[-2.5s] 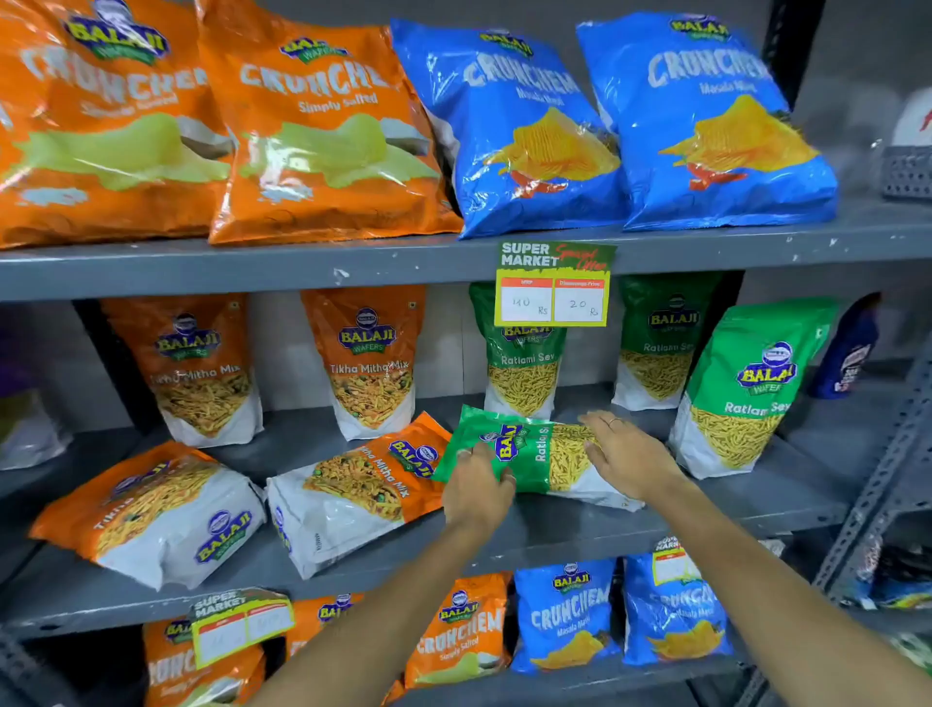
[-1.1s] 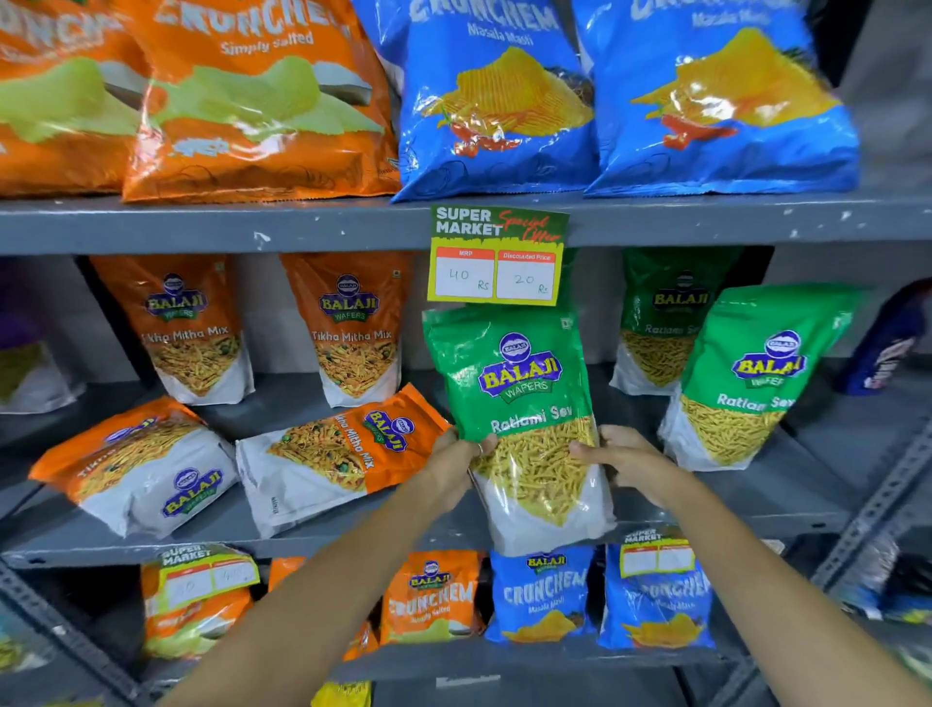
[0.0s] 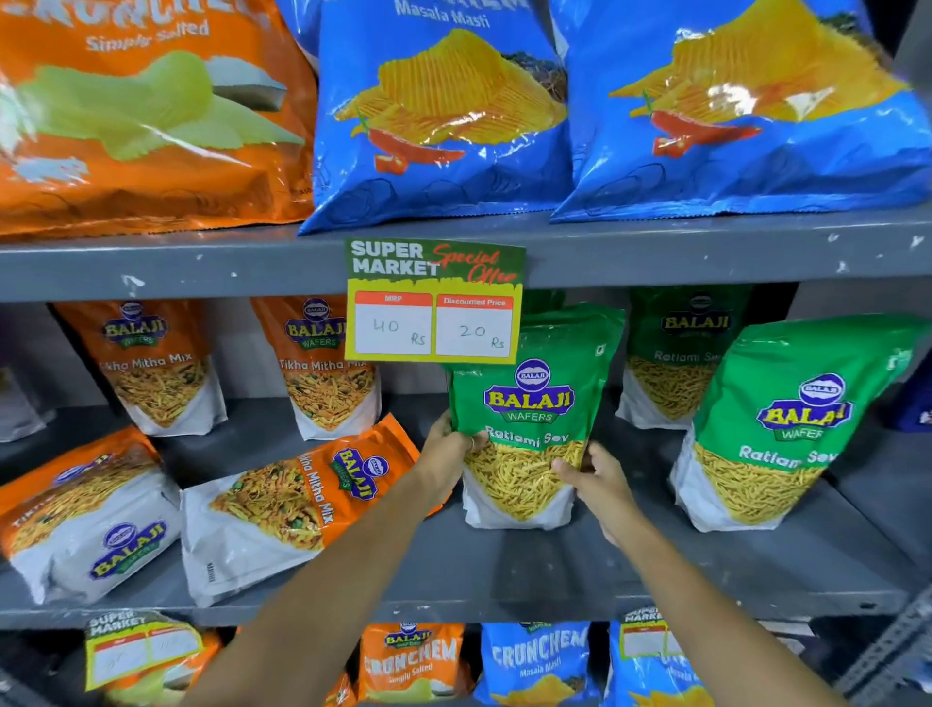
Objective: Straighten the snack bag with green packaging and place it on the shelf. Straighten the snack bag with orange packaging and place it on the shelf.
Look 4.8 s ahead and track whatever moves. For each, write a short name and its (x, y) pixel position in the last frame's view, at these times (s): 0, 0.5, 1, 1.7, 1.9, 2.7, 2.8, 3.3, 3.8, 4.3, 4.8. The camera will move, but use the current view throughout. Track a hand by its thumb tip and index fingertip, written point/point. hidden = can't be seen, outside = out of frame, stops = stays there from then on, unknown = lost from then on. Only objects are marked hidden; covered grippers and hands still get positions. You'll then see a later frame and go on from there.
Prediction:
orange Tikha Mitha Mix snack bag: (299, 507) (299, 507) (320, 507) (311, 541) (312, 540) (309, 476) (312, 462) (319, 430) (290, 434) stops
orange Tikha Mitha Mix snack bag: (84, 518) (84, 518) (84, 518) (84, 518) (84, 518) (84, 518) (84, 518) (84, 518) (84, 518) (86, 513) (112, 510)
left hand: (488, 444)/(483, 417) (414, 412)/(429, 410) (266, 468)/(261, 466) (263, 555)/(250, 542) (261, 575)/(250, 557) (259, 544)/(255, 507) (263, 529)/(257, 486) (282, 494)/(265, 444) (209, 506)/(200, 464) (55, 550)/(31, 529) unknown
right hand: (553, 467)/(557, 453) (559, 482)/(580, 454) (381, 531)/(392, 526) (299, 564)/(324, 576) (301, 581)/(325, 580) (318, 530)/(343, 499) (319, 515)/(342, 485) (329, 482)/(350, 452) (332, 476)/(336, 444) (206, 503)/(201, 488) (126, 480)/(154, 490)

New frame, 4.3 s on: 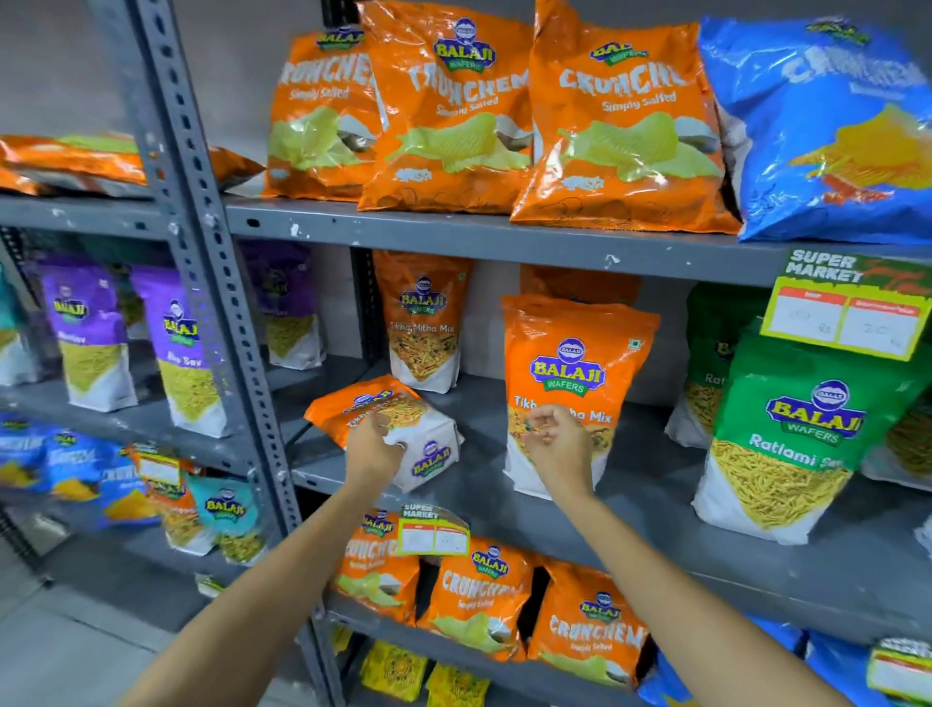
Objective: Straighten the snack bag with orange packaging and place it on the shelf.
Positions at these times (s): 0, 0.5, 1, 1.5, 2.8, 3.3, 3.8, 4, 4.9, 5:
orange Tikha Mitha Mix snack bag: (386, 429) (390, 433) (393, 436) (400, 413) (407, 381) (456, 376) (383, 368) stops
right hand: (525, 434)/(528, 421) (428, 410)/(442, 423) (424, 423)/(450, 436) (414, 476)/(449, 457) (400, 444)/(427, 416) (478, 462)/(495, 444) (563, 486)/(576, 470) (576, 497)/(600, 475) (578, 486)/(598, 463) (601, 488)/(616, 470)

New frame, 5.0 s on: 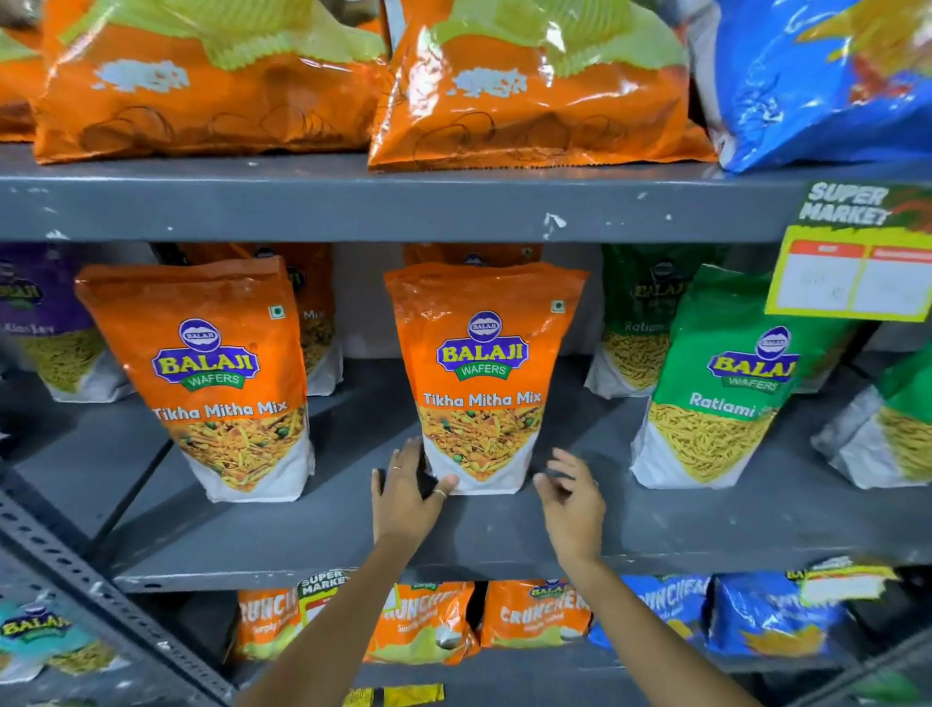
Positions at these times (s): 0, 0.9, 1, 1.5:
green Ratlami Sev snack bag: (728, 383) (708, 386) stops
orange Tikha Mitha Mix snack bag: (482, 379) (461, 378) stops
left hand: (452, 471)/(424, 438) (662, 479)/(635, 456) (659, 480)/(635, 462) (667, 481)/(632, 442)
right hand: (540, 480)/(552, 454) (712, 478)/(726, 449) (712, 479)/(727, 453) (718, 480)/(753, 445)

